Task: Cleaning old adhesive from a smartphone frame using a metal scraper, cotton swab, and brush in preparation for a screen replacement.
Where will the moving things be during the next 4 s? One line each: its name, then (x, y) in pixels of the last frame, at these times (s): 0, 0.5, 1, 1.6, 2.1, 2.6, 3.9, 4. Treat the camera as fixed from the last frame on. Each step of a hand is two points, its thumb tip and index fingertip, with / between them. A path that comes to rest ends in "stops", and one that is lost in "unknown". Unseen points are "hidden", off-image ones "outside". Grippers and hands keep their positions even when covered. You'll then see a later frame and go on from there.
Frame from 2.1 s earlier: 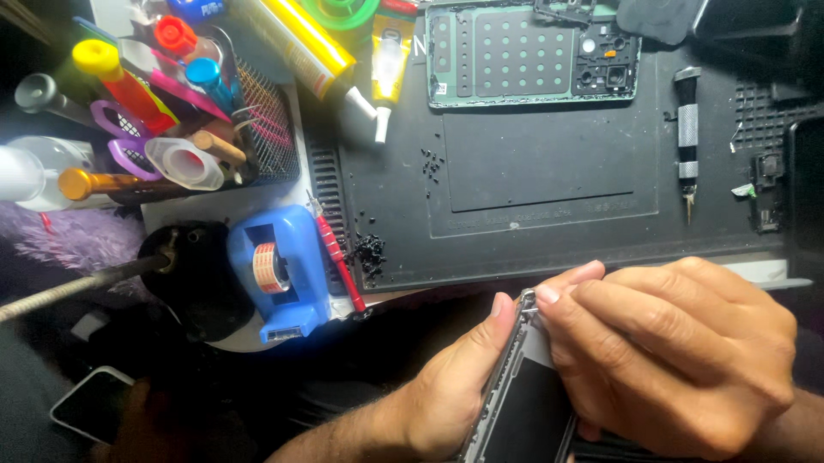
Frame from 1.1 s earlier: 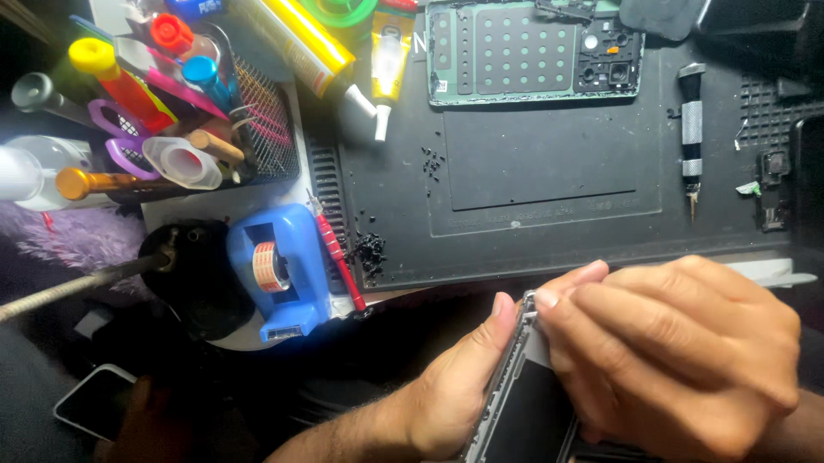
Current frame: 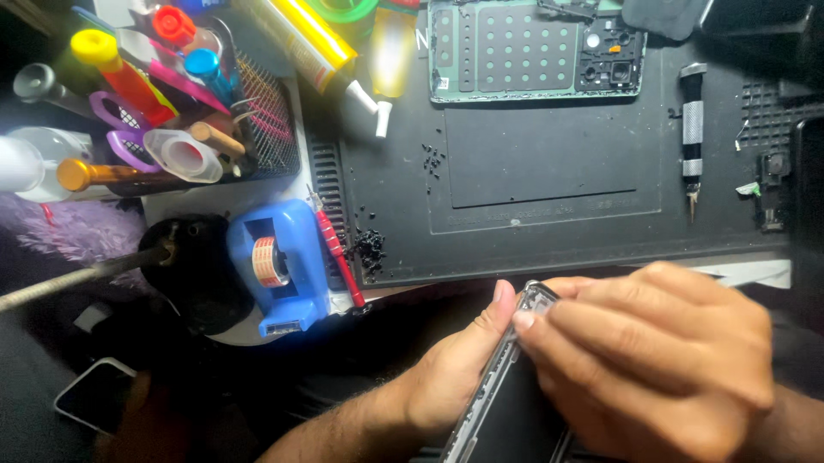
smartphone frame: (515, 401) (515, 400) (535, 416) (521, 393) (536, 410) (536, 420) (522, 395) (514, 395)
metal tweezers: hidden hidden hidden (363, 203) (623, 262) (610, 282) (592, 332) (576, 342)
left hand: (505, 279)/(597, 293) (495, 276)/(592, 285) (488, 278)/(626, 337) (470, 261)/(576, 296) (503, 290)/(603, 268) (517, 297)/(594, 355) (512, 275)/(596, 286) (501, 273)/(588, 286)
right hand: (545, 346)/(526, 330) (536, 354)/(521, 327) (522, 364)/(510, 318) (336, 257)/(396, 212) (590, 311)/(551, 265) (554, 331)/(552, 332) (528, 335)/(536, 339) (525, 355)/(528, 356)

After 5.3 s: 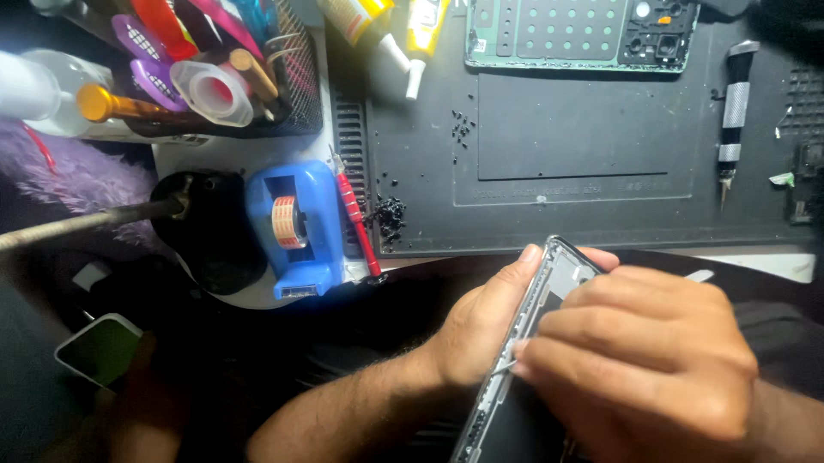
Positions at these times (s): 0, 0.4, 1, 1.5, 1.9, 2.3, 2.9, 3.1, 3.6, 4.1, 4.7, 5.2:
smartphone frame: (528, 379) (526, 378) (521, 374) (523, 370) (531, 364) (531, 362) (534, 363) (532, 365) (530, 361) (528, 360) stops
metal tweezers: (599, 322) (607, 309) (607, 302) (607, 298) (606, 312) (609, 311) (613, 306) (617, 312) (609, 309) (603, 313) (597, 321) (604, 316)
left hand: (534, 249)/(612, 266) (535, 248)/(604, 268) (530, 244)/(600, 258) (525, 241)/(601, 253) (514, 236)/(589, 246) (512, 236)/(589, 246) (515, 238)/(592, 247) (516, 238)/(594, 248) (512, 236)/(591, 247) (506, 238)/(586, 245) (505, 235)/(583, 242) (500, 233)/(581, 238)
right hand: (533, 374)/(528, 365) (537, 342)/(538, 343) (527, 350)/(526, 342) (533, 331)/(536, 331) (522, 343)/(530, 337) (518, 344)/(526, 338) (528, 337)/(537, 328) (525, 357)/(529, 348) (528, 339)/(536, 344) (524, 348)/(523, 342) (517, 344)/(519, 344) (523, 337)/(523, 334)

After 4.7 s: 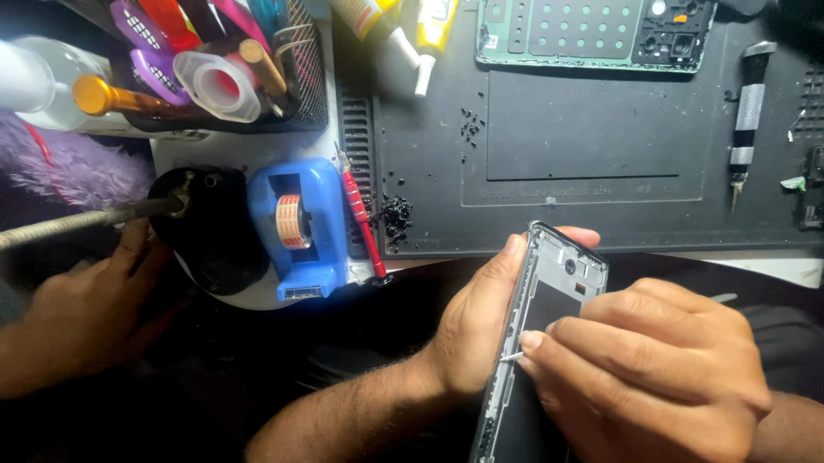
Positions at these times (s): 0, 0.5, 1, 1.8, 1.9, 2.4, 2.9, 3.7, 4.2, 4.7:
smartphone frame: (538, 360) (535, 358) (536, 359) (536, 362) (538, 363) (535, 364) (531, 370) (524, 376) (533, 333) (535, 312)
metal tweezers: (612, 327) (619, 320) (621, 317) (623, 324) (620, 331) (625, 317) (627, 306) (610, 292) (607, 133) (600, 132)
left hand: (514, 237)/(593, 245) (509, 234)/(591, 240) (508, 236)/(589, 239) (515, 239)/(596, 247) (520, 239)/(597, 249) (523, 240)/(601, 252) (533, 245)/(610, 264) (538, 248)/(588, 289) (483, 208)/(566, 196) (450, 195)/(531, 151)
right hand: (529, 350)/(531, 349) (535, 343)/(534, 339) (539, 343)/(534, 333) (534, 348)/(533, 344) (537, 362)/(530, 354) (544, 352)/(535, 341) (536, 333)/(539, 335) (546, 346)/(536, 334) (595, 126)/(590, 131) outside

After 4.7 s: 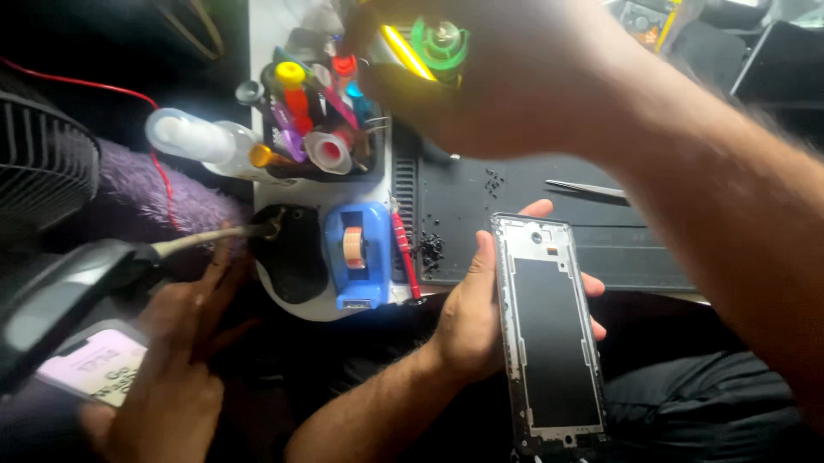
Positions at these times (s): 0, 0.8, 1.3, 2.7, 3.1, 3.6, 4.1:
smartphone frame: (548, 334) (550, 323) (554, 329) (534, 319) (520, 316) (540, 351) (524, 363)
yellow-green brush: hidden hidden hidden hidden (662, 270) (601, 299) (564, 329)
left hand: (480, 235)/(546, 205) (483, 230)/(546, 203) (486, 235)/(551, 208) (478, 235)/(518, 192) (462, 235)/(494, 190) (517, 251)/(567, 230) (534, 266)/(591, 255)
right hand: (369, 71)/(365, 55) (342, 90)/(325, 69) (331, 159)/(342, 129) (719, 174)/(709, 178) (681, 247)/(687, 239) (606, 327)/(561, 294) (580, 368)/(529, 340)

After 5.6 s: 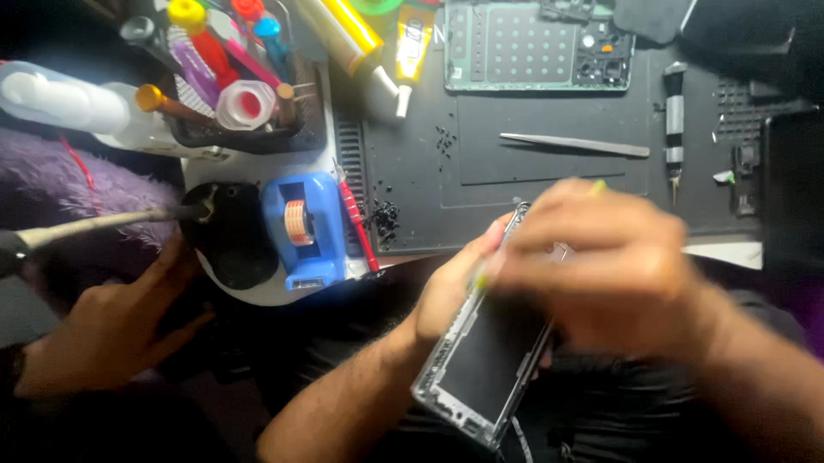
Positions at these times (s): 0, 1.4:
yellow-green brush: (538, 234) (507, 281)
left hand: (501, 224)/(556, 215) (488, 220)/(552, 238)

